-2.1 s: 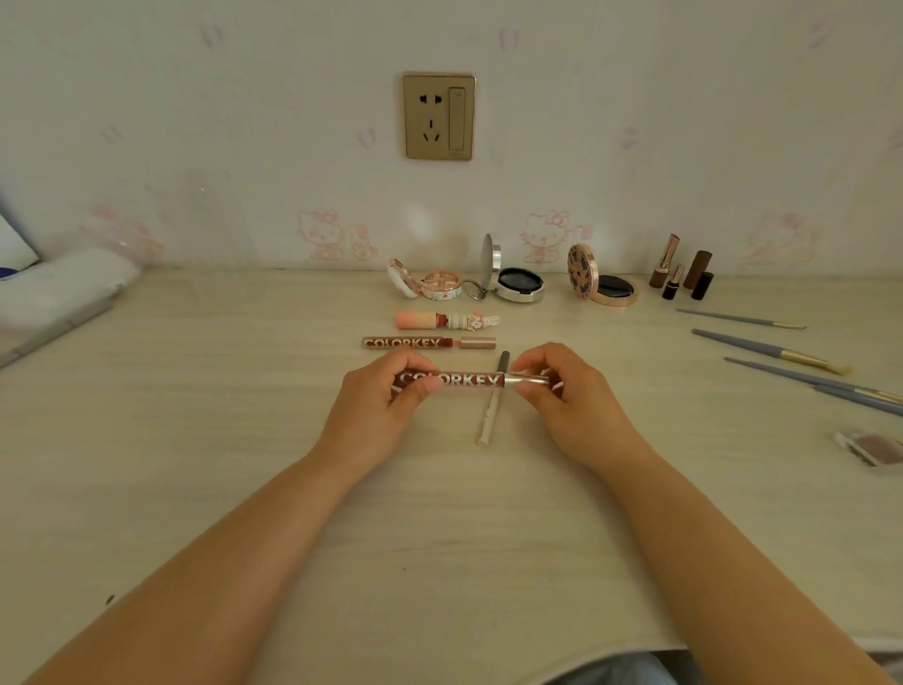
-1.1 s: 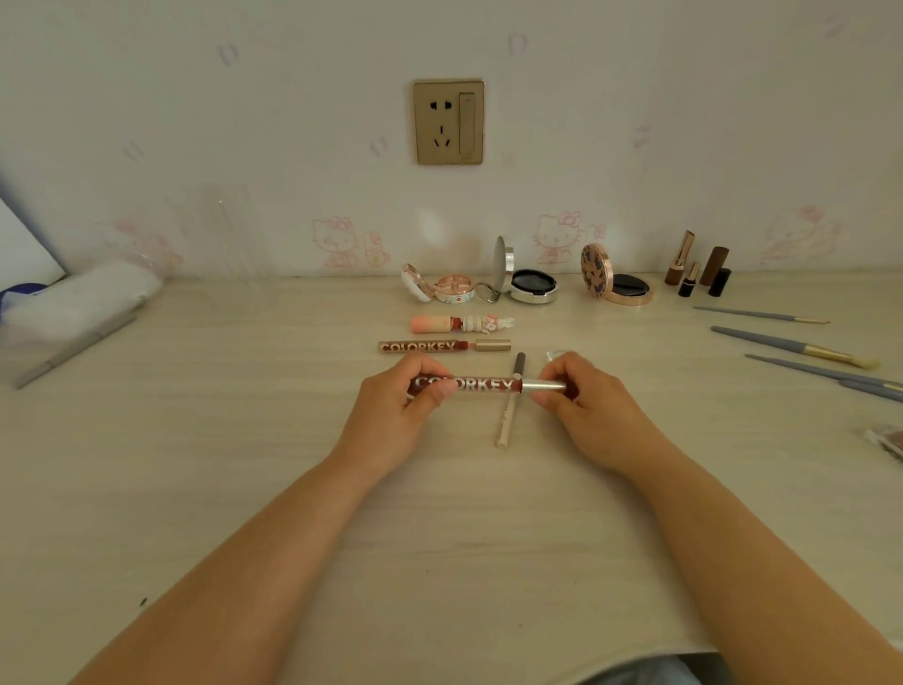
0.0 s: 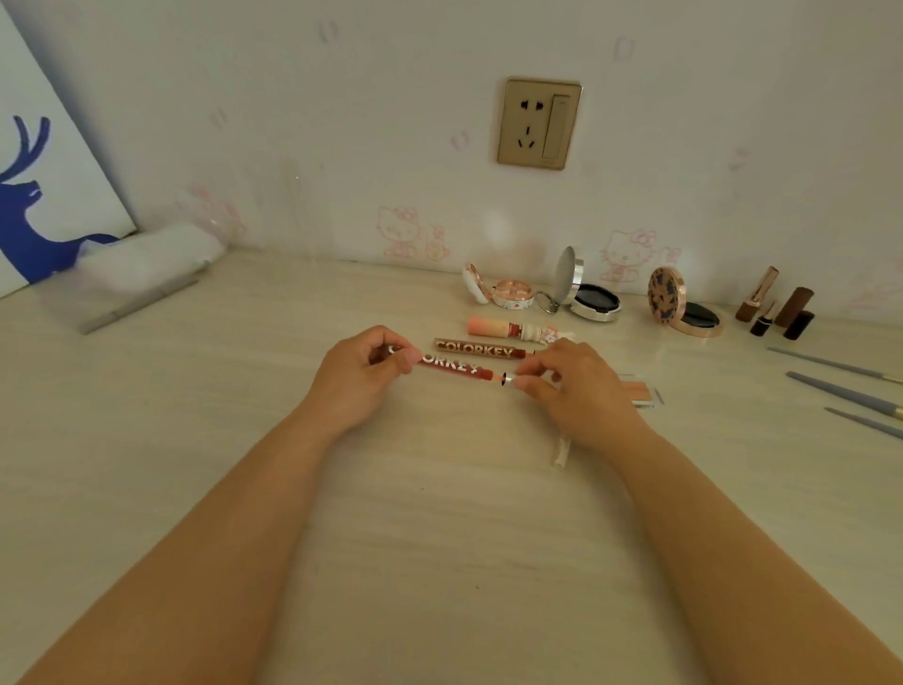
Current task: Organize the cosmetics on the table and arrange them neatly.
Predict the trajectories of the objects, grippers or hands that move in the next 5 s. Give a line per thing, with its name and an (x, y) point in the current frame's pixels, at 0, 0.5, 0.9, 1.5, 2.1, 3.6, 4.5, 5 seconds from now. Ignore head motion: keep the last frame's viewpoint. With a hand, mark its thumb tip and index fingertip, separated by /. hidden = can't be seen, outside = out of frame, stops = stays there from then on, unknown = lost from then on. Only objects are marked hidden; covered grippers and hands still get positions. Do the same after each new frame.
red Colorkey lip gloss with silver cap: (466, 369) (492, 367) (498, 371) stops
white eyeliner pen: (566, 441) (566, 441) (566, 441) (566, 441) (551, 411) (643, 350) (663, 293) (634, 325)
short dark grey eyeliner cap: hidden hidden hidden hidden (599, 412) (682, 338) (863, 324) (746, 329)
left hand: (419, 349)/(421, 354) (455, 359)/(452, 350) (458, 359)/(451, 355) (453, 337)/(451, 336) (533, 408)/(521, 400) (648, 337)/(633, 380) (662, 285)/(636, 315) (637, 312)/(637, 319)
right hand: (512, 370)/(512, 365) (534, 367)/(538, 366) (548, 367)/(549, 362) (590, 360)/(577, 353) (606, 388)/(597, 374) (692, 322)/(672, 332) (860, 309)/(853, 310) (760, 325)/(742, 320)

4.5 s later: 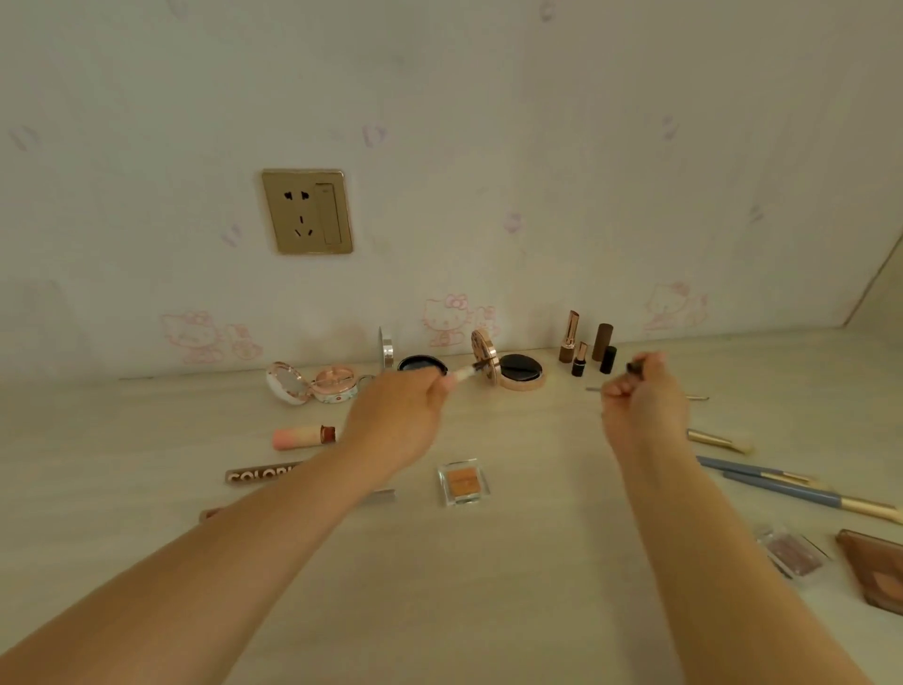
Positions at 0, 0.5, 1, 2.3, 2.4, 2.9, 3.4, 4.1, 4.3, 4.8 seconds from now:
white eyeliner pen: (454, 376) (457, 397) (464, 404) stops
short dark grey eyeliner cap: (635, 369) (558, 379) (544, 388) stops
orange eyeshadow in clear square case: (463, 483) (463, 483) (463, 483) (463, 483) (463, 483) (463, 483) (471, 484) (507, 511) (496, 510) (505, 521)
left hand: (451, 368)/(434, 403) (454, 385)/(460, 389) (465, 395)/(472, 400) (500, 412)/(496, 391) (533, 434)/(531, 413) (666, 518)/(669, 501) (489, 488)/(474, 447) (526, 528)/(502, 459) (509, 532)/(494, 461) (511, 547)/(509, 476)
right hand: (632, 353)/(623, 358) (569, 373)/(555, 370) (541, 381)/(545, 381) (565, 408)/(568, 405) (578, 423)/(573, 424) (709, 498)/(689, 497) (626, 506)/(613, 507) (536, 466)/(496, 482) (513, 466)/(468, 488) (517, 484)/(480, 488)

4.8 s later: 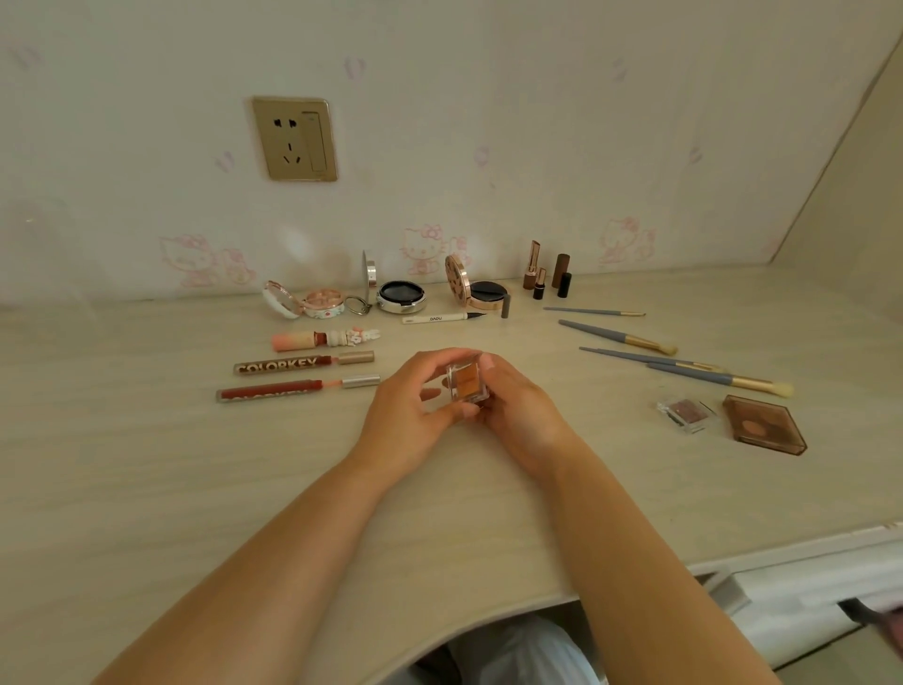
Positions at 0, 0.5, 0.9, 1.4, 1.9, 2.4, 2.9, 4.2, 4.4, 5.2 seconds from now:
orange eyeshadow in clear square case: (467, 380) (472, 380) (467, 383) (467, 388) (471, 381) (468, 374) (456, 351) (437, 335) stops
mauve eyeshadow in clear square case: (687, 412) (687, 412) (687, 412) (687, 412) (687, 412) (687, 412) (687, 412) (687, 412) (677, 415) (618, 387)
left hand: (472, 404)/(470, 345) (483, 400)/(468, 344) (479, 411)/(464, 353) (476, 418)/(466, 357) (464, 395)/(447, 344) (462, 381)/(443, 338) (448, 353)/(439, 315) (617, 405)/(604, 370) (683, 424)/(648, 384) (629, 408)/(610, 362)
right hand: (478, 359)/(449, 363) (460, 370)/(466, 339) (469, 372)/(454, 354) (478, 379)/(458, 355) (492, 373)/(471, 352) (477, 382)/(472, 350) (461, 352)/(458, 330) (652, 394)/(633, 391) (704, 427)/(692, 404) (656, 378)/(627, 384)

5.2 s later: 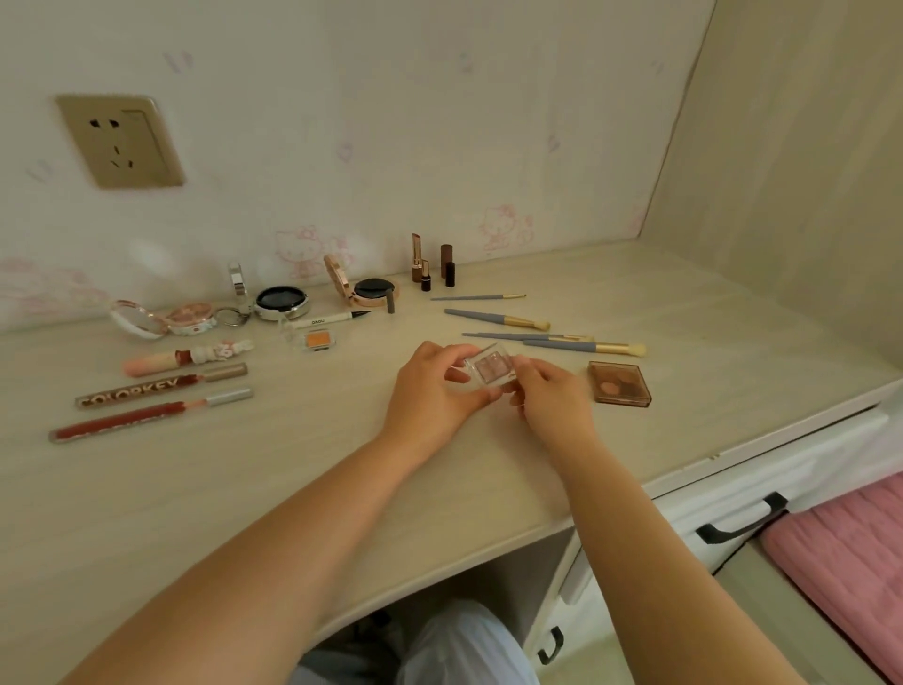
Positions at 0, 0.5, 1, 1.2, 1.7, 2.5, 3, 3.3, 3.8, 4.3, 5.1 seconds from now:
mauve eyeshadow in clear square case: (491, 367) (318, 380) (330, 382) (333, 377) (325, 370) (366, 367) (374, 344) stops
brown eyeshadow palette: (619, 384) (619, 384) (619, 384) (619, 384) (619, 384) (619, 384) (619, 384) (619, 384) (619, 384) (618, 382) (459, 362)
left hand: (495, 386)/(478, 344) (335, 397)/(311, 349) (337, 400)/(315, 354) (330, 394)/(308, 346) (318, 378)/(298, 342) (345, 358)/(329, 329) (357, 346)/(332, 312) (353, 338)/(329, 305) (375, 335)/(363, 324) (575, 388)/(563, 357) (488, 393)/(460, 340)
right hand: (517, 354)/(494, 364) (330, 369)/(314, 380) (347, 377)/(335, 399) (354, 364)/(333, 374) (324, 377)/(323, 337) (371, 367)/(371, 341) (377, 341)/(380, 320) (376, 340)/(380, 317) (429, 331)/(424, 325) (630, 359)/(621, 349) (493, 353)/(476, 334)

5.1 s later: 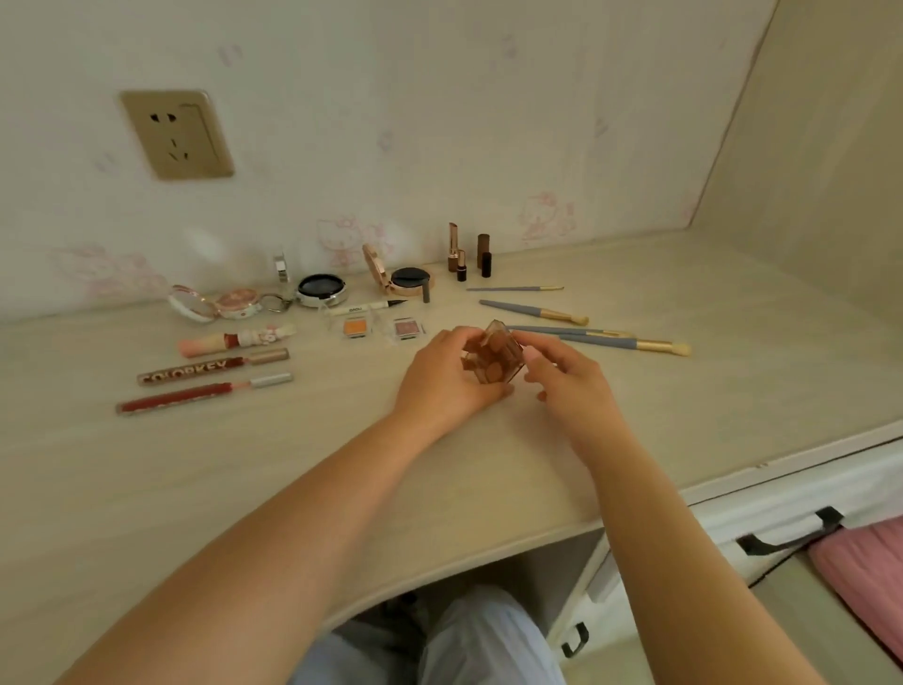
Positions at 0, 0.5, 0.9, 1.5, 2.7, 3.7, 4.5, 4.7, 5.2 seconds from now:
brown eyeshadow palette: (492, 354) (343, 357) (353, 369) (367, 367) (363, 370) (385, 355) stops
left hand: (521, 387)/(495, 332) (361, 390)/(330, 332) (370, 402)/(340, 339) (362, 395)/(331, 335) (336, 371)/(313, 324) (19, 430)/(36, 434) outside outside outside
right hand: (528, 347)/(511, 328) (346, 360)/(333, 357) (353, 371)/(326, 370) (375, 362)/(339, 373) (365, 374)/(377, 349) (75, 419)/(67, 413) outside outside outside

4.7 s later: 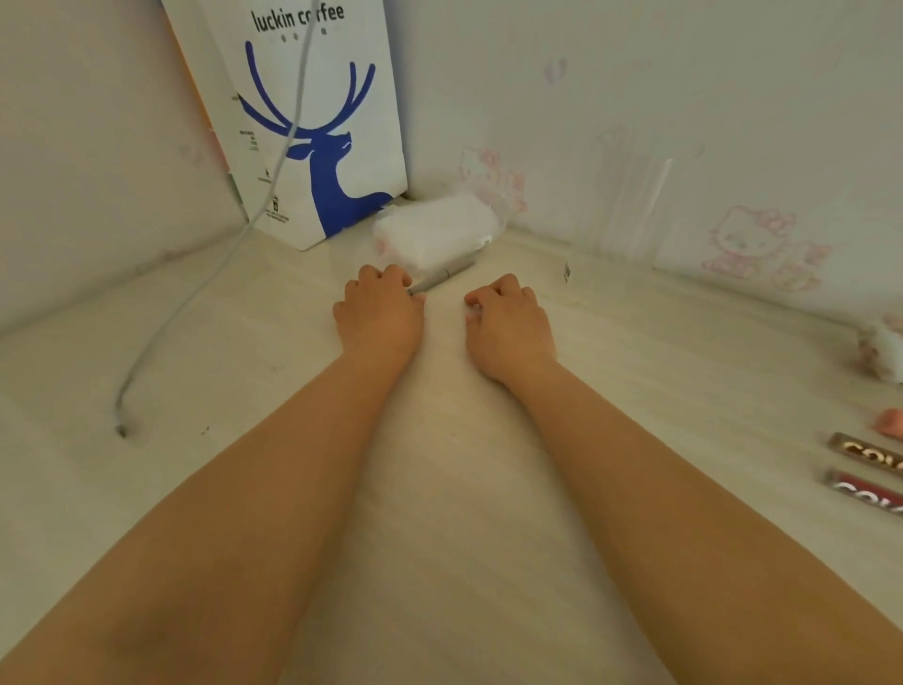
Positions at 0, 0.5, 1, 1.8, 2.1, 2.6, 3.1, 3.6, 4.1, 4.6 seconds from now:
grey eyebrow pencil: (420, 284) (533, 345) outside hidden hidden hidden hidden hidden outside outside
light grey eyebrow pencil cap: (460, 264) (594, 332) outside hidden hidden hidden hidden hidden outside outside
left hand: (416, 287)/(400, 275) (497, 330)/(492, 332) outside outside outside outside outside outside outside outside
right hand: (471, 302)/(470, 285) (589, 307)/(584, 310) outside outside outside outside unknown

